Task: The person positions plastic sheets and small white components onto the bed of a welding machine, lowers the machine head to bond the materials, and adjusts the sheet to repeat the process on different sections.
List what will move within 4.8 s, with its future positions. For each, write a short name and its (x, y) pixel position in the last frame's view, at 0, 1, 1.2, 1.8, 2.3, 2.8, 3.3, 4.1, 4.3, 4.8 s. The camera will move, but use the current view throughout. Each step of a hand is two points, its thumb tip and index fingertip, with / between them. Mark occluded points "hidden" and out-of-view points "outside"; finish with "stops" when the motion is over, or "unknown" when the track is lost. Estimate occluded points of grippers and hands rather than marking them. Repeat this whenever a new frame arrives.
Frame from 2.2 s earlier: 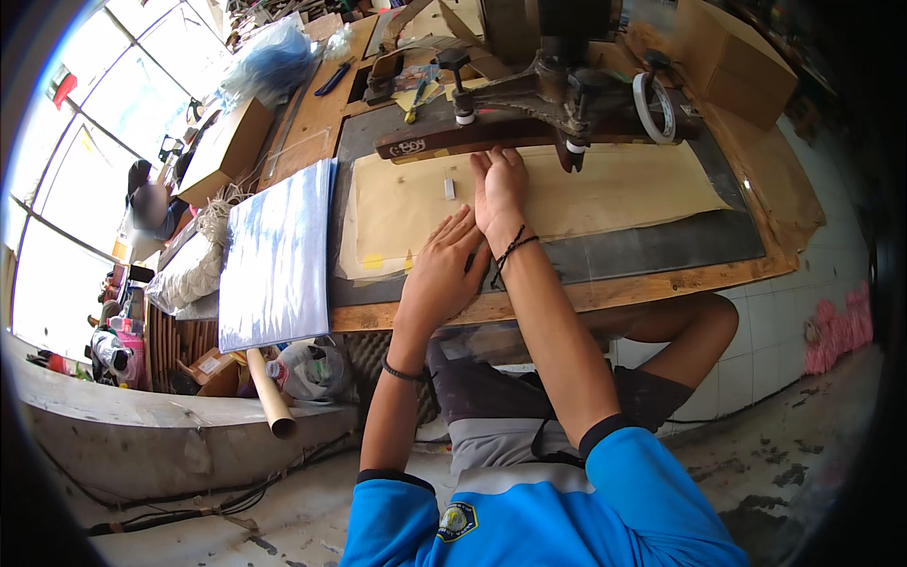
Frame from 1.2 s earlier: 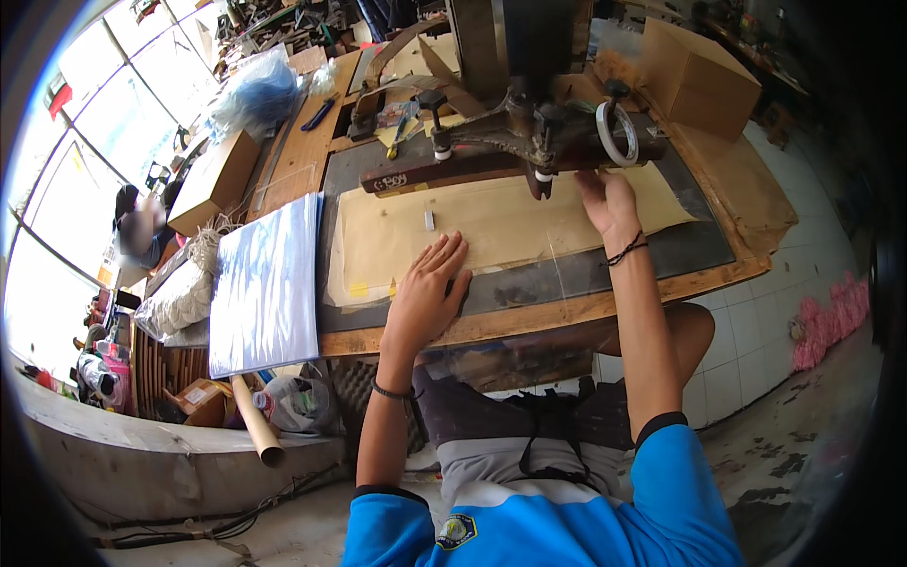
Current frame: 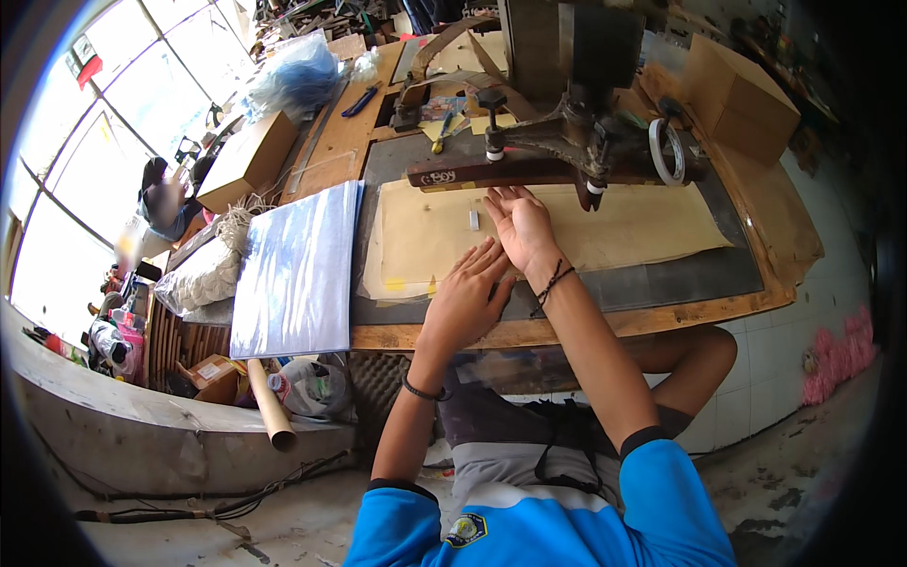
clear plastic sheet: (683, 258) (683, 258) (683, 258) (683, 258) (683, 258) (683, 258) (691, 262) (716, 266) (716, 269) (763, 241)
left hand: (510, 280)/(509, 251) (511, 280)/(508, 252) (511, 281)/(508, 253) (511, 280)/(507, 250) (512, 278)/(509, 245) (549, 296)/(526, 247) (430, 198)/(402, 181) (423, 190)/(419, 192) stops
right hand: (501, 202)/(504, 178) (500, 194)/(498, 174) (500, 195)/(498, 174) (501, 193)/(498, 174) (504, 190)/(499, 173) (578, 294)/(573, 271) (661, 295)/(658, 268) (734, 298)/(765, 285) (735, 317)/(756, 315) (810, 244)/(807, 246)

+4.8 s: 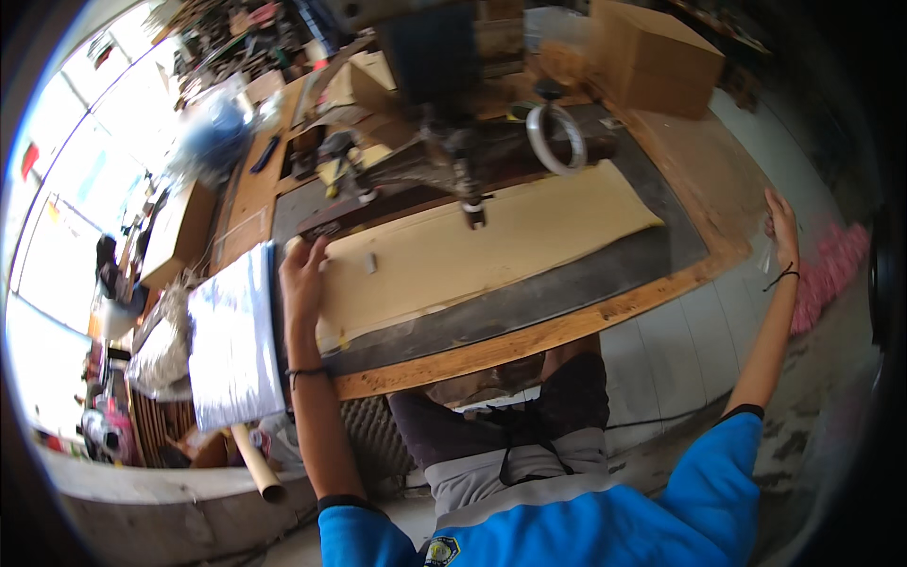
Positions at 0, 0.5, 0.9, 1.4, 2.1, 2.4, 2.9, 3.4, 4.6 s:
clear plastic sheet: (711, 198) (708, 178) (695, 189) stops
left hand: (325, 239)/(326, 243) (357, 239)/(349, 224) (339, 242)/(328, 234) (372, 384)/(364, 349) (324, 362)/(325, 347) (321, 359)/(322, 348) (317, 355)/(322, 345) (316, 353)/(321, 341) (323, 275)/(289, 257)
right hand: (766, 190)/(764, 192) (740, 166)/(738, 155) (467, 282)/(455, 277) (410, 325)/(398, 322) (397, 351)/(385, 347) (402, 367)/(394, 356) (387, 357)/(380, 350) (388, 357)/(378, 350) (395, 355)/(383, 351)

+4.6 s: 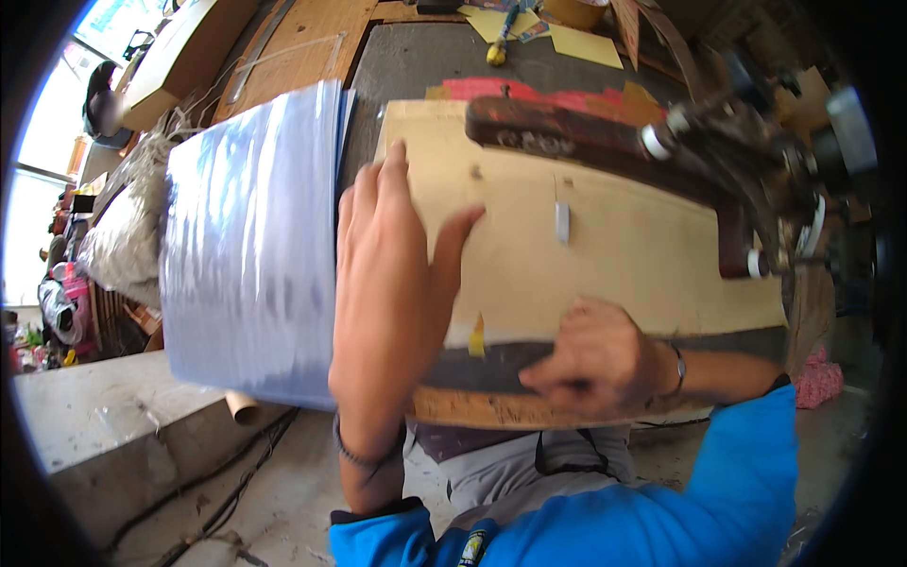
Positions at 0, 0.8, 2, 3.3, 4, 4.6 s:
left hand: (464, 212)/(397, 149) (504, 117)/(478, 91) (492, 113)/(479, 91) (496, 111)/(483, 111) (495, 107)/(475, 141) (499, 109)/(483, 141)
right hand: (545, 384)/(536, 380) (493, 60)/(511, 54) (471, 74)/(516, 70) (467, 80)/(507, 69) (467, 76)/(514, 57) (464, 75)/(513, 60)

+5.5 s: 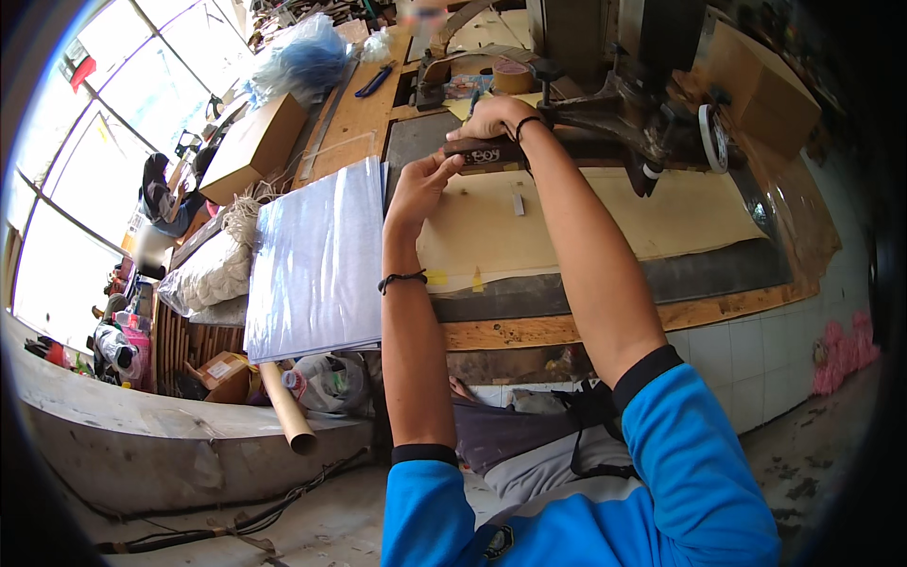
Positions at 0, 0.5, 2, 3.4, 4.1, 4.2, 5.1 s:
right hand: (449, 139)/(475, 128) (444, 144)/(465, 135) (446, 146)/(477, 137) (447, 149)/(472, 146) (450, 142)/(477, 132) (449, 142)/(480, 129) (453, 146)/(472, 146)

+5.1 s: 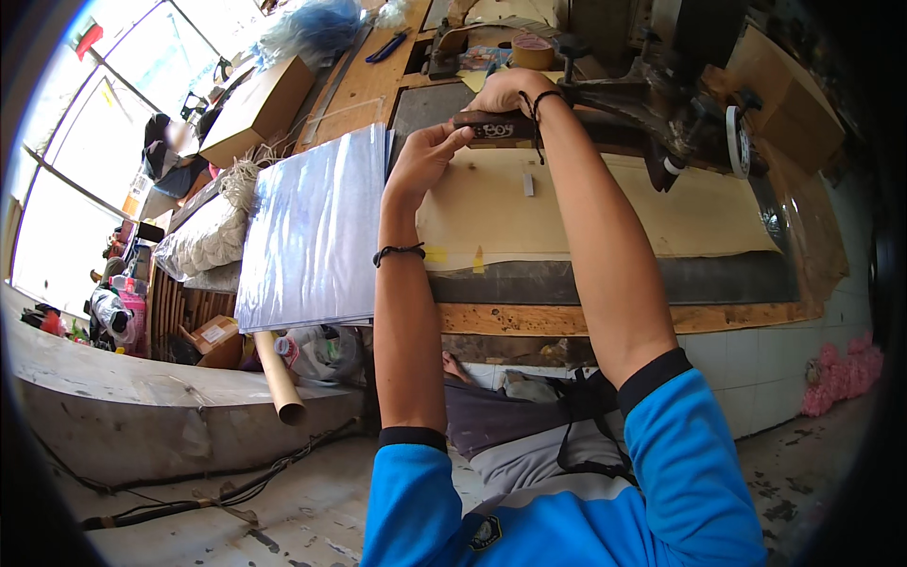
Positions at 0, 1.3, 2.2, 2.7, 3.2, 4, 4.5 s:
left hand: (472, 125)/(472, 145) (464, 156)/(463, 156) (527, 114)/(515, 117) (521, 111)/(518, 111) (539, 112)/(527, 108) (542, 118)/(539, 107) (518, 112)/(508, 111)
right hand: (463, 119)/(483, 121) (578, 231)/(576, 228) (581, 171)/(582, 160) (579, 177)/(577, 152) (577, 176)/(578, 153) (571, 179)/(572, 157) (568, 176)/(573, 157)

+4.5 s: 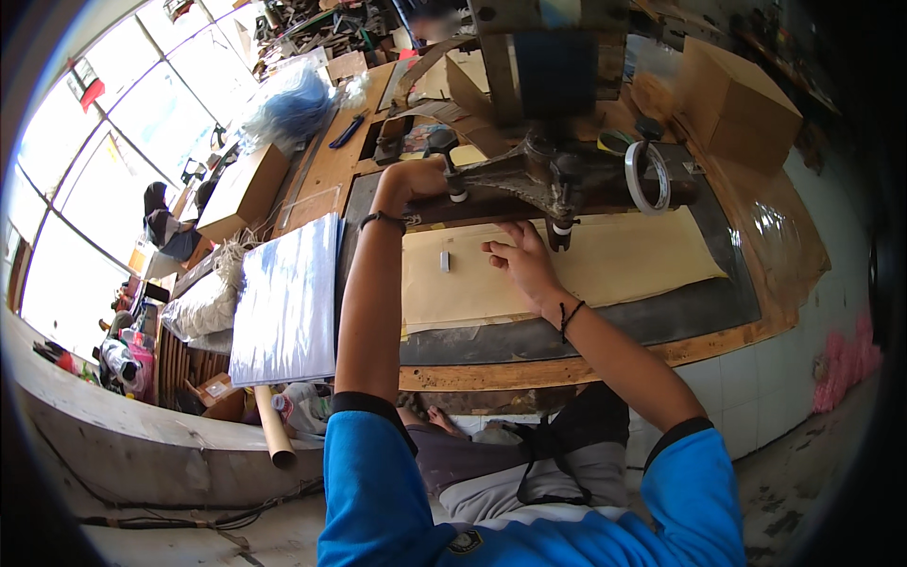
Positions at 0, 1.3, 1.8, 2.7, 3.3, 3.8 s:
left hand: (451, 188)/(446, 186) (426, 331)/(425, 313) (421, 332)/(422, 315) unknown
right hand: (491, 244)/(498, 225) (657, 310)/(653, 305) (653, 310)/(651, 303) (645, 312)/(648, 308) (717, 297)/(676, 275) (771, 437)/(703, 455)

